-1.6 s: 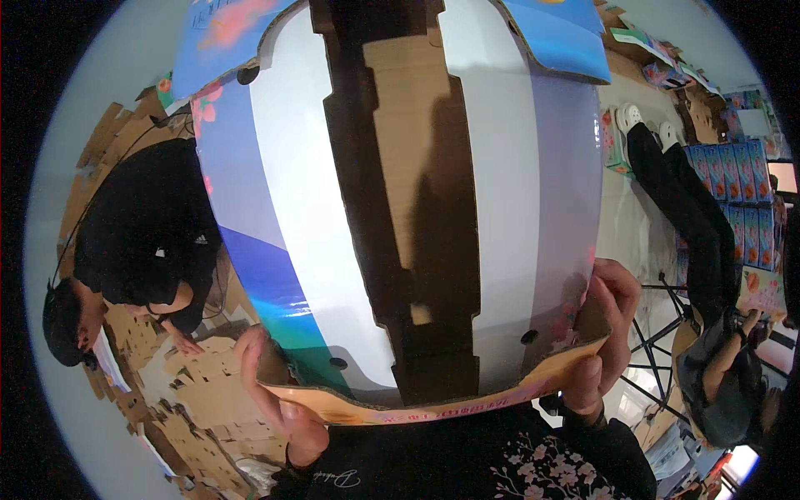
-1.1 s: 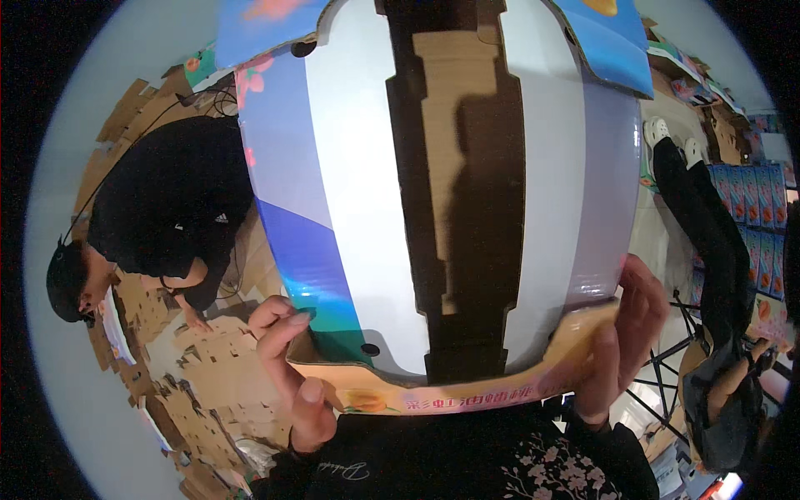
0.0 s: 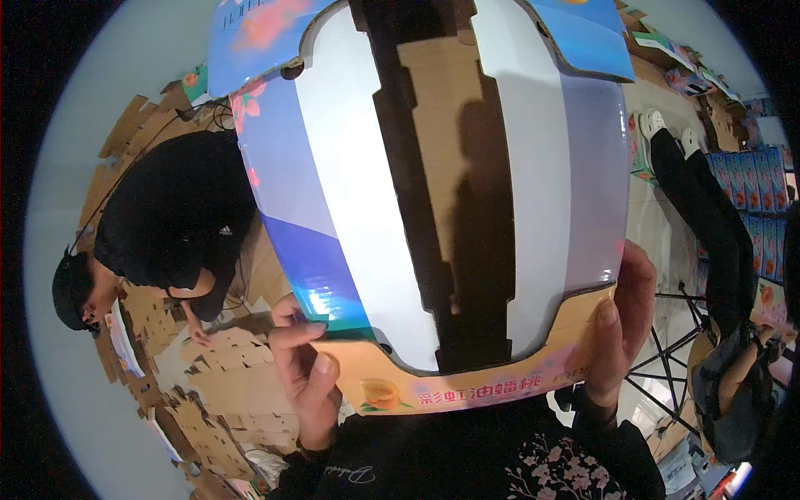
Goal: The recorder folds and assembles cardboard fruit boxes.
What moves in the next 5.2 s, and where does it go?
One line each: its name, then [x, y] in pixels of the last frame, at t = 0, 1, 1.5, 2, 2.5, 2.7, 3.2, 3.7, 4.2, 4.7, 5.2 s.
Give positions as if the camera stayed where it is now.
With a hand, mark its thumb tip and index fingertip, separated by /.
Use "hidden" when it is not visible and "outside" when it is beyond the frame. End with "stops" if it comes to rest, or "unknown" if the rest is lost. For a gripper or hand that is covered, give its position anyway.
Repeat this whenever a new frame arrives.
colorful peach-print cardboard fruit box: [431, 200] [586, 200] [605, 218] [619, 262] stops
peach-print cardboard fruit box blank: hidden [390, 88] [390, 88] [390, 88] [390, 88] [390, 88] [390, 88] [381, 76] [388, 25] [357, 59] [355, 62]
left hand: [334, 370]/[310, 320] [483, 359]/[501, 312] [484, 338]/[500, 284] [489, 339]/[512, 302] [479, 350]/[504, 315] [458, 346]/[473, 313] [445, 330]/[452, 295] [410, 340]/[420, 307] [384, 69]/[389, 57] [389, 135]/[390, 117] [419, 133]/[419, 115]
right hand: [613, 304]/[618, 242] [589, 260]/[613, 222] [586, 238]/[611, 228] [508, 152]/[518, 147] [508, 137]/[518, 136] [508, 136]/[517, 137] [515, 135]/[523, 141] [508, 89]/[519, 102] [514, 11]/[530, 26] [533, 52]/[553, 67] [490, 30]/[495, 35]

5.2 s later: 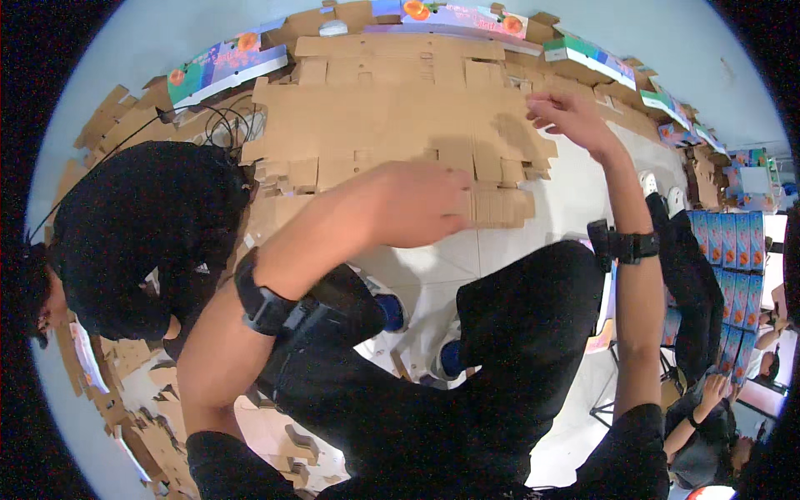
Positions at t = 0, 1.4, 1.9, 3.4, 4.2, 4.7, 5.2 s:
peach-print cardboard fruit box blank: [394, 119] [394, 128] [403, 96] [475, 267] [460, 258] [473, 262] [495, 277]
left hand: [462, 230]/[458, 199] [532, 179]/[518, 170] [535, 183]/[540, 164] [392, 459]/[394, 443] [331, 484]/[293, 455] [363, 462]/[265, 387] [382, 431]/[422, 397]
right hand: [537, 101]/[535, 102] [507, 212]/[503, 213] [521, 175]/[514, 182] [629, 295]/[636, 264] [528, 388]/[513, 368] [519, 430]/[521, 395] [555, 379]/[580, 343]

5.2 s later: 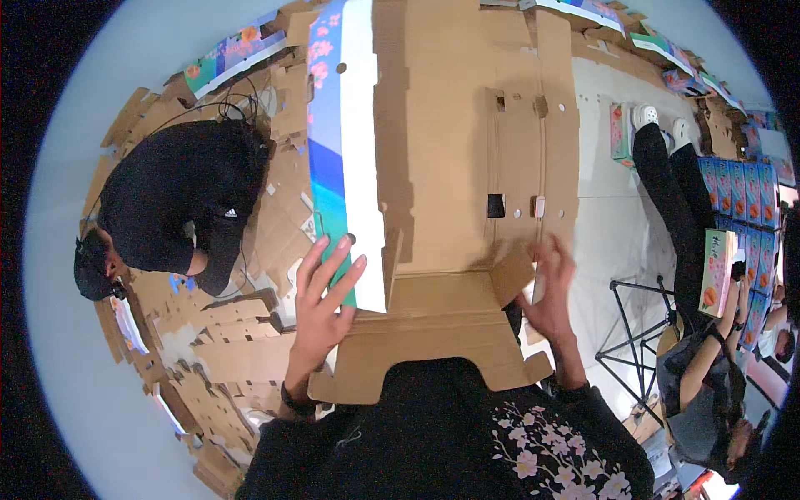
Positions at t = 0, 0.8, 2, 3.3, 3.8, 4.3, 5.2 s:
peach-print cardboard fruit box blank: [438, 181] [439, 189] [428, 178] [420, 165] [426, 166] [422, 157] [373, 229]
left hand: [342, 298]/[363, 261] [351, 316]/[380, 279] [355, 273]/[310, 234] [339, 250]/[328, 216] [341, 252]/[330, 219] [346, 256]/[331, 222] [221, 309]/[205, 170]
right hand: [519, 287]/[536, 249] [527, 307]/[550, 242] [527, 258]/[536, 230] [532, 242]/[531, 220] [530, 248]/[532, 223] [500, 227]/[505, 196] [545, 324]/[550, 264]

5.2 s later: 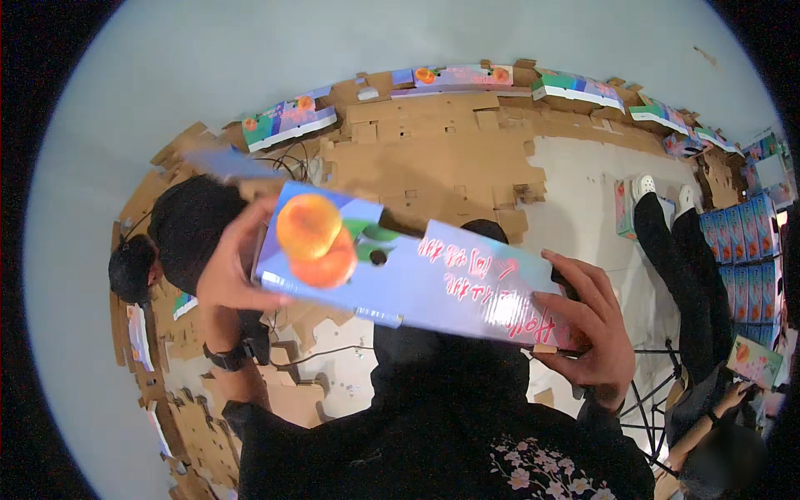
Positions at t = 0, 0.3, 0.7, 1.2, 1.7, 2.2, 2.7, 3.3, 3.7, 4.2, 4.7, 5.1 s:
peach-print cardboard fruit box blank: [419, 269] [428, 244] [379, 112] [438, 159] [450, 209] [445, 214] [448, 208] [450, 199] [449, 234] [444, 229] [447, 259] [449, 267]
left hand: [287, 315]/[293, 210] [296, 240]/[311, 193] [210, 174]/[231, 128] [339, 228]/[355, 192] [397, 271]/[407, 255] [371, 313]/[335, 298] [387, 313]/[381, 291] [405, 299]/[394, 273] [407, 349]/[399, 333] [409, 334]/[372, 292] [387, 369]/[377, 331] [375, 311]/[369, 285]
right hand: [540, 351]/[538, 297] [571, 288]/[592, 230] [486, 296]/[487, 244] [524, 243]/[516, 210] [517, 288]/[507, 288] [521, 310]/[536, 290] [506, 324]/[524, 295] [508, 294]/[509, 265] [498, 345]/[503, 327] [498, 324]/[516, 288] [515, 364]/[515, 331] [527, 301]/[520, 287]

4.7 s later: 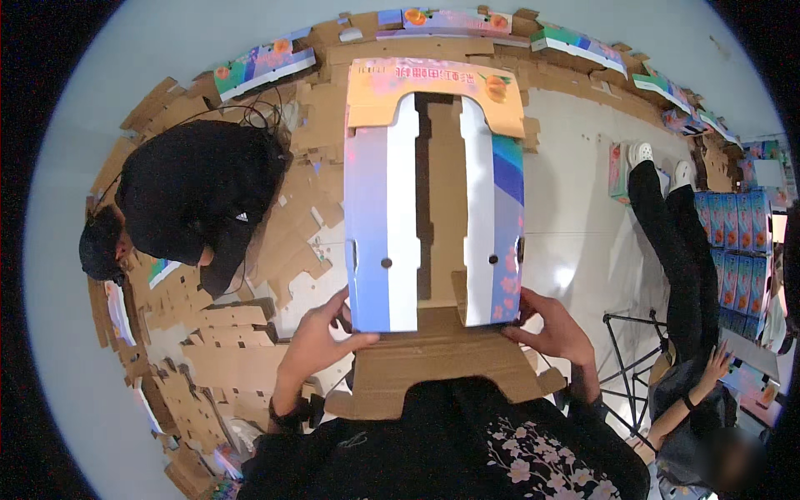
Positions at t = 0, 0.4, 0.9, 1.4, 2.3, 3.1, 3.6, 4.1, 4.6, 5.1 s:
peach-print cardboard fruit box blank: [435, 206] [438, 216] [438, 216] [440, 215] [445, 204] [490, 205] [565, 216] [574, 252] stops
left hand: [367, 332]/[356, 288] [352, 266]/[346, 235] [353, 268]/[350, 239] [363, 339]/[361, 283] [360, 269]/[359, 232] [448, 291]/[425, 258] [419, 258]/[423, 246] [421, 264]/[425, 259] [400, 288]/[402, 281] [383, 278]/[386, 274]
right hand: [509, 327]/[508, 291] [523, 258]/[515, 242] [517, 265]/[517, 243] [502, 338]/[524, 273] [528, 260]/[532, 242] [479, 276]/[518, 225] [555, 245]/[582, 229] [542, 240]/[555, 229] [487, 266]/[490, 255] [528, 304]/[520, 302]

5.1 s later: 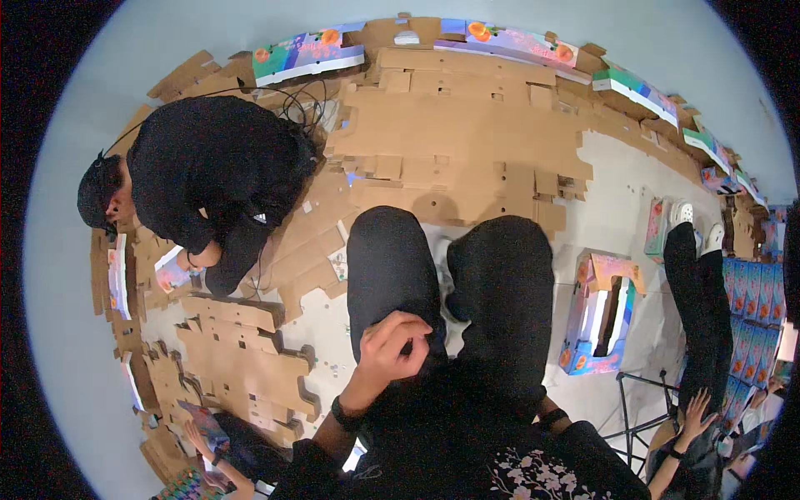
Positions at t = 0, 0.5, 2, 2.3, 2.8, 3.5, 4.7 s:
flat brown cardboard box blank: [456, 135] [456, 135] [456, 135] [456, 135] [461, 139] [484, 161] [461, 260]
left hand: [420, 331]/[425, 329] [449, 350]/[458, 348] [353, 325]/[352, 318] [341, 291]/[341, 283] [366, 282]/[334, 254] [361, 280]/[343, 260] [453, 324]/[456, 285]
right hand: [550, 358]/[542, 353] [713, 405]/[710, 392] [561, 383]/[559, 380] [560, 319]/[559, 314] [554, 213]/[573, 205] [613, 242]/[597, 240] [421, 375]/[422, 364]

